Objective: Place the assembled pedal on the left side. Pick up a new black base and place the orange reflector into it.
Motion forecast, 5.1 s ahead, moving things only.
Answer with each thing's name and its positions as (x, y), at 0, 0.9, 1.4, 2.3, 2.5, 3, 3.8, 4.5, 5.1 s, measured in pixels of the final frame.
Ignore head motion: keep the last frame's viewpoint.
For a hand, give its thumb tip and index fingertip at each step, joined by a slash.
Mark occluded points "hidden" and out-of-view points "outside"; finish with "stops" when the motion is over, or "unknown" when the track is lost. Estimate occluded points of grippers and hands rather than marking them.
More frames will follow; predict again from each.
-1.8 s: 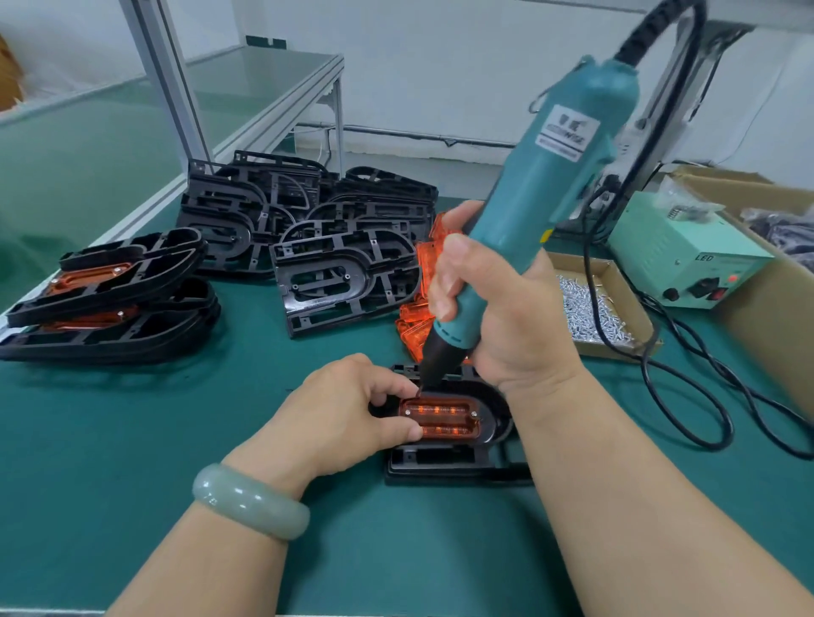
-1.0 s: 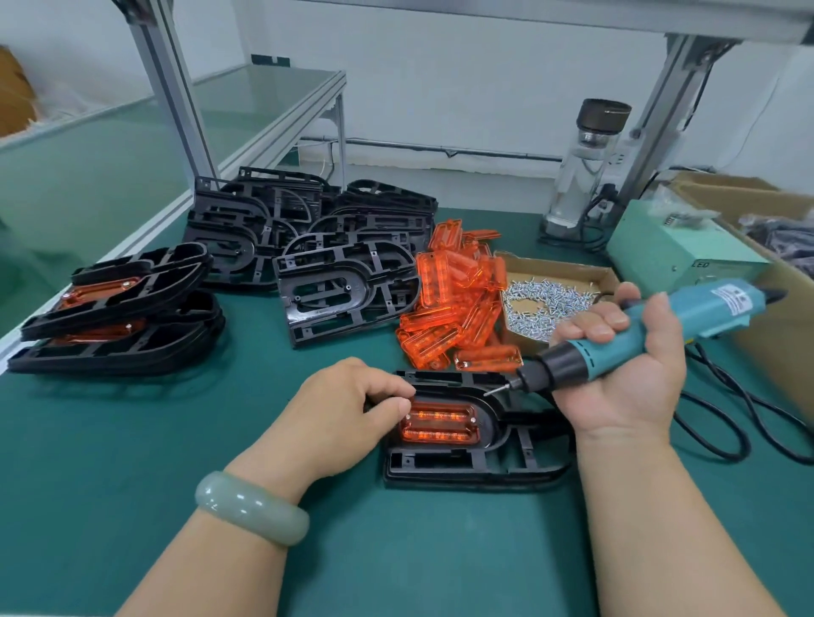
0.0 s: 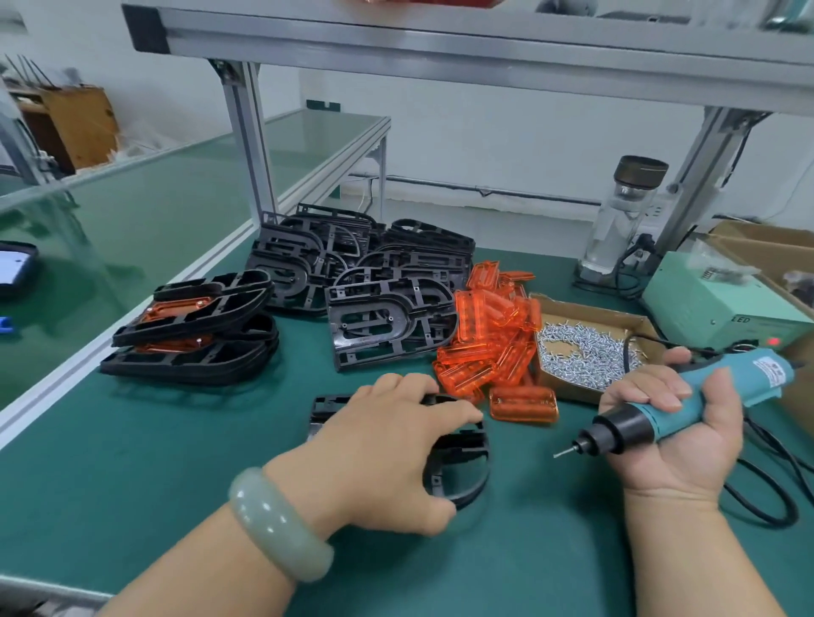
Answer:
teal electric screwdriver: (687, 401) (668, 400) (663, 400) (665, 391) (678, 398) (668, 398) (681, 395) (678, 386) (674, 384)
black pedal with orange reflector: (401, 448) (146, 440) (182, 424) stops
black plastic pedal base: (392, 321) (392, 321) (392, 321) (401, 298) (426, 332) (474, 460) stops
left hand: (452, 501)/(483, 398) (168, 465)/(259, 424) (338, 408)/(367, 340) (417, 353)/(393, 239) (441, 401)/(419, 257) (487, 525)/(498, 359) (504, 463)/(518, 358) (516, 351)/(516, 326) (509, 324)/(515, 295)
right hand: (714, 369)/(679, 350) (699, 367)/(662, 350) (687, 362)/(652, 351) (673, 355)/(651, 349) (693, 358)/(667, 351) (688, 359)/(665, 353) (717, 358)/(665, 346) (705, 359)/(653, 344) (698, 358)/(648, 345)

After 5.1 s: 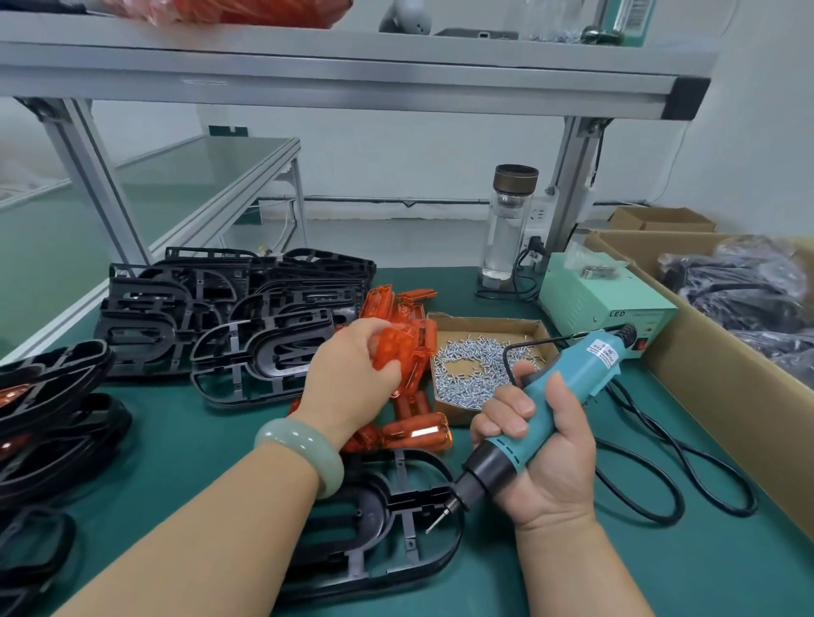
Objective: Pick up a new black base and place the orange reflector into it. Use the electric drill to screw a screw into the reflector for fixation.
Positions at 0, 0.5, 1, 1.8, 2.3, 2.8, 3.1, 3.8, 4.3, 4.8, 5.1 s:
teal electric screwdriver: (543, 411) (539, 409) (538, 412) (535, 418) (530, 424) (533, 420) (535, 419) (537, 421) (534, 414) stops
orange reflector: (392, 349) (372, 389) (355, 408) (316, 474) (312, 523) (315, 529) (315, 530) (344, 521) (336, 520) stops
left hand: (396, 358)/(399, 325) (371, 384)/(370, 365) (357, 400)/(352, 355) (325, 441)/(322, 451) (325, 480)/(325, 498) (325, 478)/(320, 493) (327, 482)/(327, 489) (345, 497)/(355, 499) (454, 357)/(474, 350) (456, 370)/(456, 385) (462, 362)/(467, 375)
right hand: (554, 384)/(521, 367) (543, 372)/(517, 365) (542, 377)/(521, 371) (539, 377)/(518, 373) (539, 387)/(512, 373) (536, 378)/(512, 375) (536, 378)/(515, 374) (539, 374)/(518, 370) (552, 387)/(517, 369) stops

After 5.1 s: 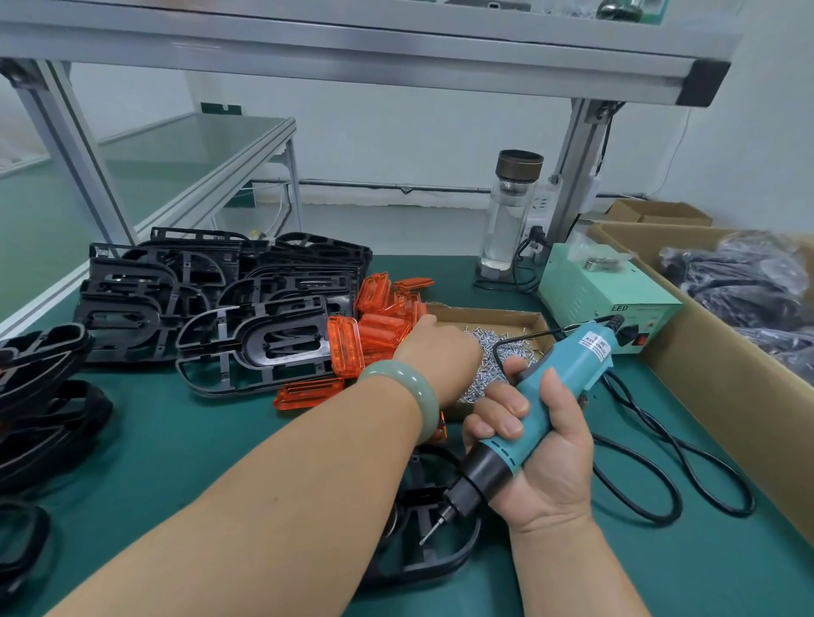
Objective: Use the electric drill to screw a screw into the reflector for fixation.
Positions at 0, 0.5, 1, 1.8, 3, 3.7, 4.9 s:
teal electric screwdriver: (534, 410) (535, 412) (529, 412) (533, 393) (537, 401) (535, 399) hidden
small silver screw: hidden hidden hidden (330, 423) (358, 449) (362, 447) (366, 436)
left hand: (460, 354)/(464, 368) (475, 343)/(491, 344) (405, 372)/(420, 363) (326, 421)/(334, 400) (356, 457)/(371, 461) (359, 450)/(369, 468) (362, 436)/(368, 448)
right hand: (552, 383)/(513, 365) (548, 383)/(512, 365) (550, 381)/(511, 361) (533, 344)/(521, 349) (553, 357)/(529, 368) (544, 351)/(522, 352) unknown

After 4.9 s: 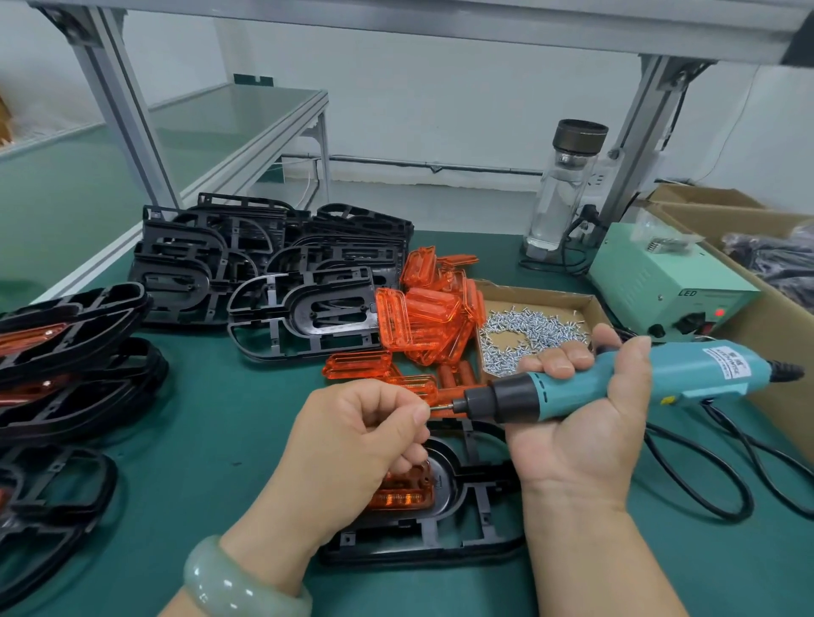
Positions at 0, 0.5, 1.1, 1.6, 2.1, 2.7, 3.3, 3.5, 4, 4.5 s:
teal electric screwdriver: hidden hidden (651, 386) (621, 341) (595, 330) (551, 299) (551, 305) (540, 295) (543, 302) (579, 283)
small silver screw: (426, 408) (425, 411) (447, 435) (444, 466) (435, 471) (429, 473) (425, 480) stops
left hand: (421, 408)/(429, 420) (424, 426)/(435, 404) (408, 466)/(415, 465) stops

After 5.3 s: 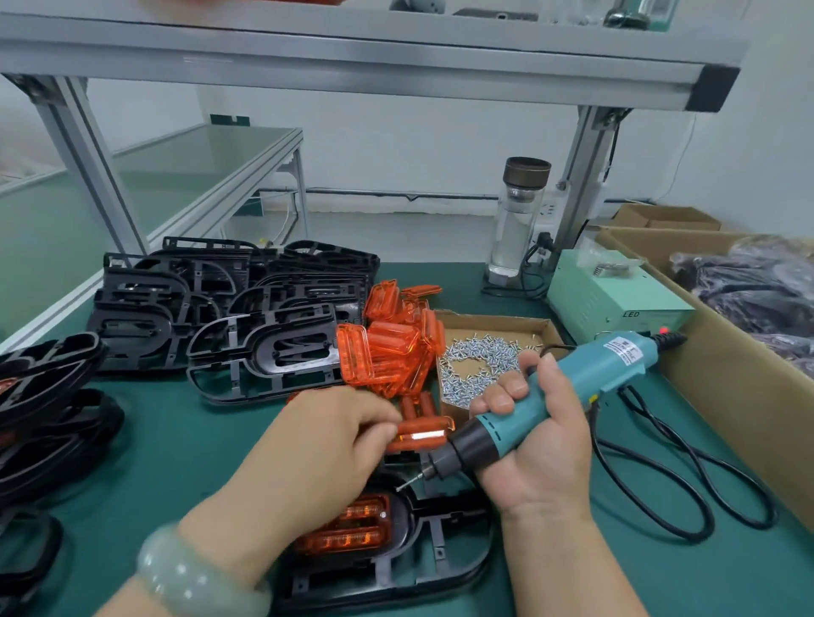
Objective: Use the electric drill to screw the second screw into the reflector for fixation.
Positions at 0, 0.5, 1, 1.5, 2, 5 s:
left hand: (397, 420)/(410, 421) (468, 361)/(488, 345) (474, 376)/(470, 388) (483, 356)/(486, 357) (476, 339)/(482, 346) (361, 435)/(383, 451)

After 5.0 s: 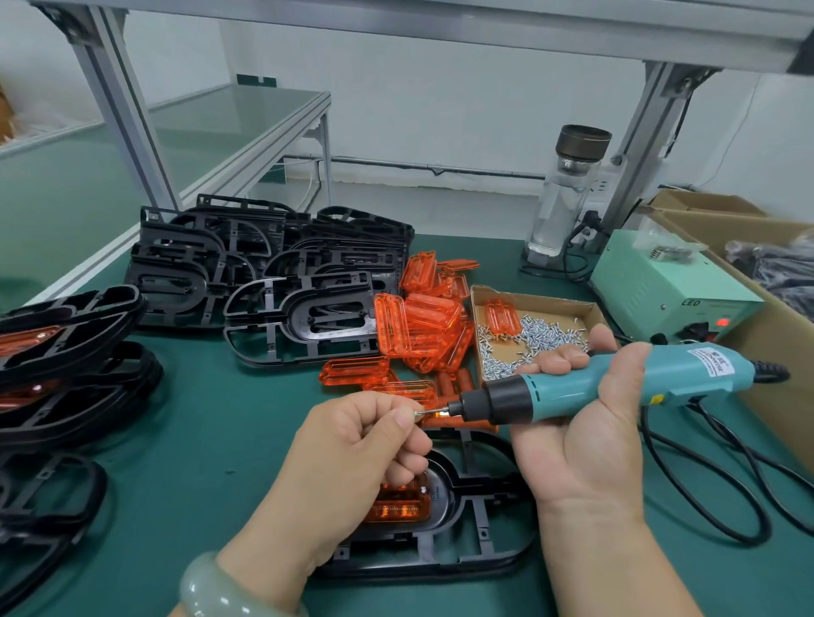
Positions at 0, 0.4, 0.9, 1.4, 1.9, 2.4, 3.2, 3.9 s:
teal electric screwdriver: hidden hidden hidden (597, 389) (591, 383) (524, 358) (537, 367) (538, 364)
small silver screw: (418, 413) (425, 414) (420, 414) (410, 421) (398, 436) (349, 502) (348, 469) (355, 476)
left hand: (404, 408)/(429, 427) (413, 408)/(432, 419) (407, 406)/(422, 428) (381, 411)/(392, 402) (364, 507)/(368, 457) (360, 512)/(370, 452) (358, 473)/(354, 466) (362, 504)/(368, 462)

